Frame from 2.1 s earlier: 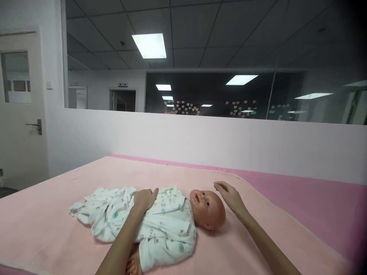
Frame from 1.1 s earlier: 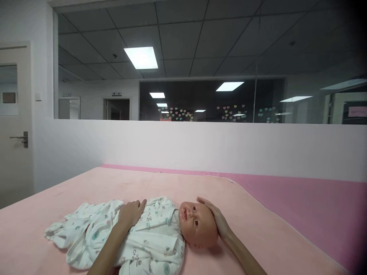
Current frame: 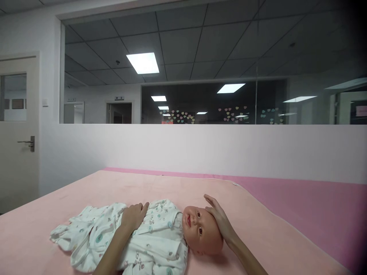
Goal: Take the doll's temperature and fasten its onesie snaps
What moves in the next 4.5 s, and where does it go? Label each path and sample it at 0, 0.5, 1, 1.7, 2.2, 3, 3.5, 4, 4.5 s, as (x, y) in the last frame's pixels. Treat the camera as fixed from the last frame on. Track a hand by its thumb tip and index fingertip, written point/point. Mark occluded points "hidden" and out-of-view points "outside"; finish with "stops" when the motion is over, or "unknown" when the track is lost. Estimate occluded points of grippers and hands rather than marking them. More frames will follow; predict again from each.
right hand: (207, 206)/(204, 197) (205, 206)/(197, 207) (205, 204)/(201, 199) (205, 204)/(199, 206) (205, 205)/(199, 206) (206, 204)/(200, 201) (207, 204)/(201, 206) stops

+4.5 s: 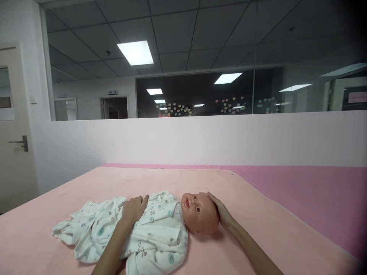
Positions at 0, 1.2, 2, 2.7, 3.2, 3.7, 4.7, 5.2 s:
glass thermometer with blue end: hidden hidden hidden hidden hidden hidden (172, 205) (192, 208)
left hand: (146, 198)/(143, 205) (148, 196)/(143, 207) (145, 200)/(147, 200) (150, 198)/(149, 193) (163, 199)/(163, 207) (159, 194)/(160, 204) (161, 211)/(164, 206) (164, 201)/(168, 205)
right hand: (207, 192)/(199, 193) (206, 192)/(201, 193) (206, 192)/(199, 193) (204, 191)/(198, 198) (211, 195)/(208, 191) unknown

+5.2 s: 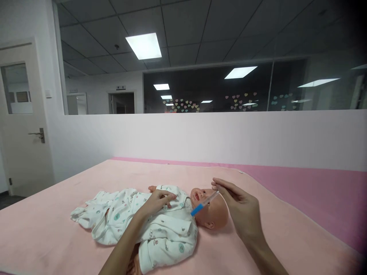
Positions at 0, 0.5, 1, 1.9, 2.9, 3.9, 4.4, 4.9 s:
glass thermometer with blue end: (205, 203) (233, 256) stops
left hand: (175, 195)/(177, 200) (183, 209)/(184, 206) (182, 205)/(185, 203) (181, 206)/(183, 209) (178, 206)/(186, 201) (181, 210)/(184, 200) (180, 214)/(184, 203) (181, 209)/(182, 203)
right hand: (218, 186)/(215, 182) (249, 247)/(252, 244) (208, 227)/(202, 228) (184, 208)/(179, 204) (184, 207)/(179, 207) (181, 214)/(181, 214) (179, 212)/(179, 214) (182, 210)/(177, 209)

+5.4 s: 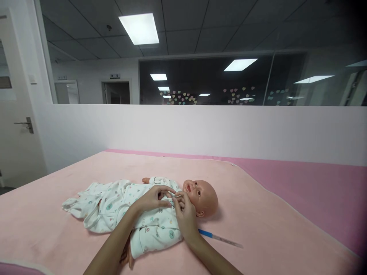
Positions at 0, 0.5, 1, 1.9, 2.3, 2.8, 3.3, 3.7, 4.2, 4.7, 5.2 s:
left hand: (172, 206)/(177, 191) (168, 194)/(173, 185) (157, 179)/(160, 179) (155, 194)/(158, 192) (158, 196)/(161, 195) (156, 203)/(161, 195) (157, 201)/(160, 198) (157, 202)/(159, 195) (156, 202)/(160, 194) (158, 196)/(160, 195) (155, 195)/(158, 194)
right hand: (174, 197)/(174, 197) (171, 201)/(169, 199) (173, 199)/(170, 199) (159, 205)/(157, 204) (161, 201)/(160, 203) (162, 200)/(159, 201) (161, 200)/(159, 202) (162, 200)/(161, 202) (159, 202)/(159, 200) (159, 203)/(158, 198) (159, 200)/(159, 200)

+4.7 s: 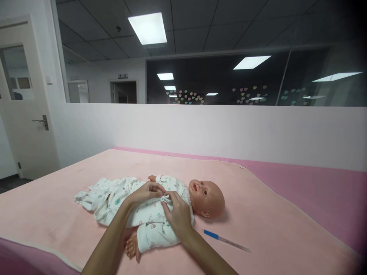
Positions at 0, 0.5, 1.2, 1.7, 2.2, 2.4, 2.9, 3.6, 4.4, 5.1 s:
left hand: (164, 195)/(167, 194) (162, 193)/(164, 192) (150, 205)/(155, 194) (149, 201)/(155, 192) (149, 203)/(154, 192) (149, 204)/(154, 192) (149, 199)/(154, 188) (146, 200)/(153, 188) stops
right hand: (165, 201)/(164, 197) (165, 198)/(165, 199) (151, 198)/(151, 194) (153, 198)/(152, 195) (156, 198)/(153, 197) (158, 199)/(151, 198) stops

